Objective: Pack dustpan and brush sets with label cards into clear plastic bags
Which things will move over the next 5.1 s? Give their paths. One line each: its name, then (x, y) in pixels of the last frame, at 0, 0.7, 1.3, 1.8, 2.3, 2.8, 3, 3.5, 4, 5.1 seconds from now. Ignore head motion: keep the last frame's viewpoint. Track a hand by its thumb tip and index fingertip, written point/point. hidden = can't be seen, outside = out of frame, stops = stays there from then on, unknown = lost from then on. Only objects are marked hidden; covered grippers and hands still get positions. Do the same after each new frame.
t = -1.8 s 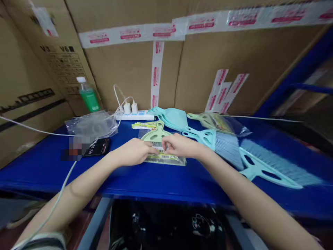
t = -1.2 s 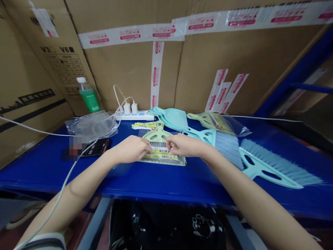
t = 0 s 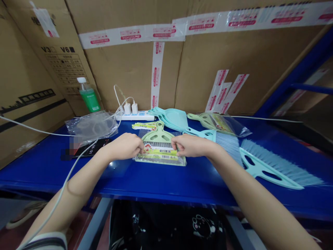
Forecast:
left hand: (135, 148)/(141, 156) (133, 148)/(138, 156) (138, 147)/(137, 155) (141, 141)/(138, 141) (149, 145)/(138, 141) (149, 151)/(138, 142) (148, 150)/(138, 142) (148, 148)/(147, 142) (151, 156)/(163, 154) (148, 157)/(164, 155)
right hand: (180, 154)/(175, 152) (185, 155)/(175, 153) (184, 155)/(177, 152) (174, 142)/(179, 141) (169, 140)/(178, 140) (175, 157)/(175, 144) (178, 157)/(174, 146) (176, 153)/(175, 146) (170, 150)/(175, 147) (178, 154)/(178, 148)

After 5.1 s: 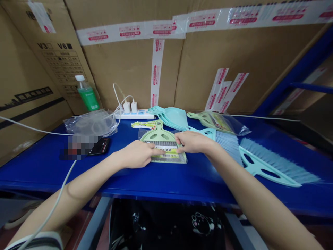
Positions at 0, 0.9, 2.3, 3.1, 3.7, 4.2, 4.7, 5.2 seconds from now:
left hand: (148, 156)/(163, 154) (151, 157)/(163, 153) (150, 156)/(161, 154) (136, 147)/(142, 155) (143, 147)/(139, 154) (144, 148)/(140, 155) (143, 143)/(140, 146) (147, 143)/(142, 137)
right hand: (178, 152)/(178, 146) (178, 153)/(180, 149) (172, 152)/(177, 149) (180, 152)/(179, 148) (183, 151)/(179, 149) (182, 149)/(179, 148) (175, 142)/(175, 138) (172, 150)/(170, 133)

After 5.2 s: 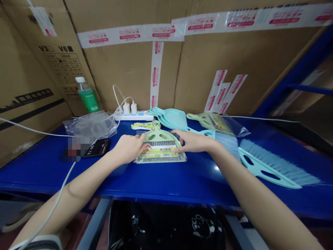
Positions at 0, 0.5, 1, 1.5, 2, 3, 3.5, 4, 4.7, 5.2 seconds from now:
green dustpan and brush set in clear bag: (160, 144) (160, 144) (160, 144) (159, 144) (160, 145) (158, 139) (156, 136) (157, 131) (201, 110) (210, 115)
left hand: (146, 144)/(142, 139) (146, 145)/(142, 141) (152, 153)/(145, 154) (148, 149)/(141, 143) (149, 150)/(140, 148) (156, 159)/(149, 160) (156, 162)/(150, 162) (155, 164)/(151, 163) (157, 160)/(150, 163) (156, 160)/(150, 162)
right hand: (172, 152)/(169, 135) (177, 150)/(168, 137) (173, 151)/(168, 135) (176, 152)/(168, 136) (182, 147)/(170, 131) (169, 127)/(169, 121) (159, 142)/(159, 126) (161, 139)/(164, 125) (205, 115)/(206, 106) (216, 118)/(216, 113)

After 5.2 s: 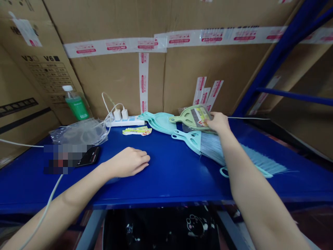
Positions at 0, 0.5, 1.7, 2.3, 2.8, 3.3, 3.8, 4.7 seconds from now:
green dustpan and brush set in clear bag: (195, 118) hidden (195, 121) (199, 122) (201, 122) stops
left hand: (147, 164)/(141, 167) (147, 164)/(141, 167) (146, 164)/(141, 167) (146, 163)/(141, 166) (147, 161)/(143, 163) (150, 152)/(155, 148) (160, 135)/(164, 128) (152, 133)/(155, 135)

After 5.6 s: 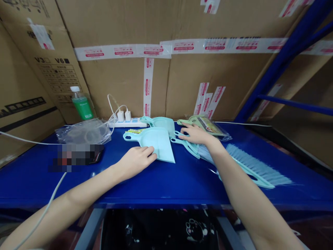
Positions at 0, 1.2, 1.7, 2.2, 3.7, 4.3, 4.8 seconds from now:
light blue dustpan: (156, 143) (159, 150) (154, 148) (154, 154) (155, 159) stops
light blue hand brush: (199, 149) (199, 148) (194, 148) (187, 149) (168, 160) (161, 157) (153, 155)
light blue hand brush: hidden hidden (197, 133) (194, 138) (189, 146) stops
left hand: (148, 155)/(150, 158) (152, 162)/(153, 166) (149, 161)/(150, 165) (151, 168)/(151, 172) (146, 160)/(145, 157) (142, 153)/(138, 150) (133, 152)/(130, 150)
right hand: (177, 137)/(179, 137) (178, 136)/(180, 137) (172, 137)/(174, 137) (164, 142)/(164, 142) (160, 148)/(157, 144) (154, 157)/(149, 143) (152, 171)/(143, 148)

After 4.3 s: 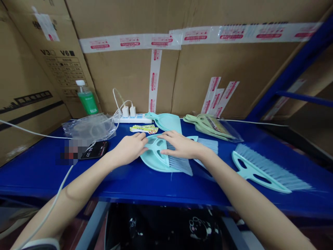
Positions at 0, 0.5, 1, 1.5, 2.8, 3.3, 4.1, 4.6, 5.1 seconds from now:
light blue dustpan: (158, 156) (158, 155) (157, 155) (157, 155) (159, 160) (158, 159) (160, 158) (163, 160) (164, 160)
light blue hand brush: (168, 154) (159, 152) (158, 152) (158, 152) (162, 155) (158, 155) (159, 154) (161, 156) (161, 156)
left hand: (146, 149)/(143, 146) (138, 148)/(134, 146) (137, 151)/(133, 149) (137, 152)/(135, 150) (142, 150)/(139, 148) (138, 149)/(134, 148) (143, 147)/(135, 154) (145, 147)/(141, 153) (146, 147)/(145, 151)
right hand: (159, 153)/(154, 139) (157, 168)/(148, 144) (160, 170)/(149, 147) (162, 170)/(149, 147) (173, 175)/(155, 147) (169, 175)/(151, 148) (171, 176)/(154, 145) (170, 177)/(154, 145) (168, 168)/(155, 145)

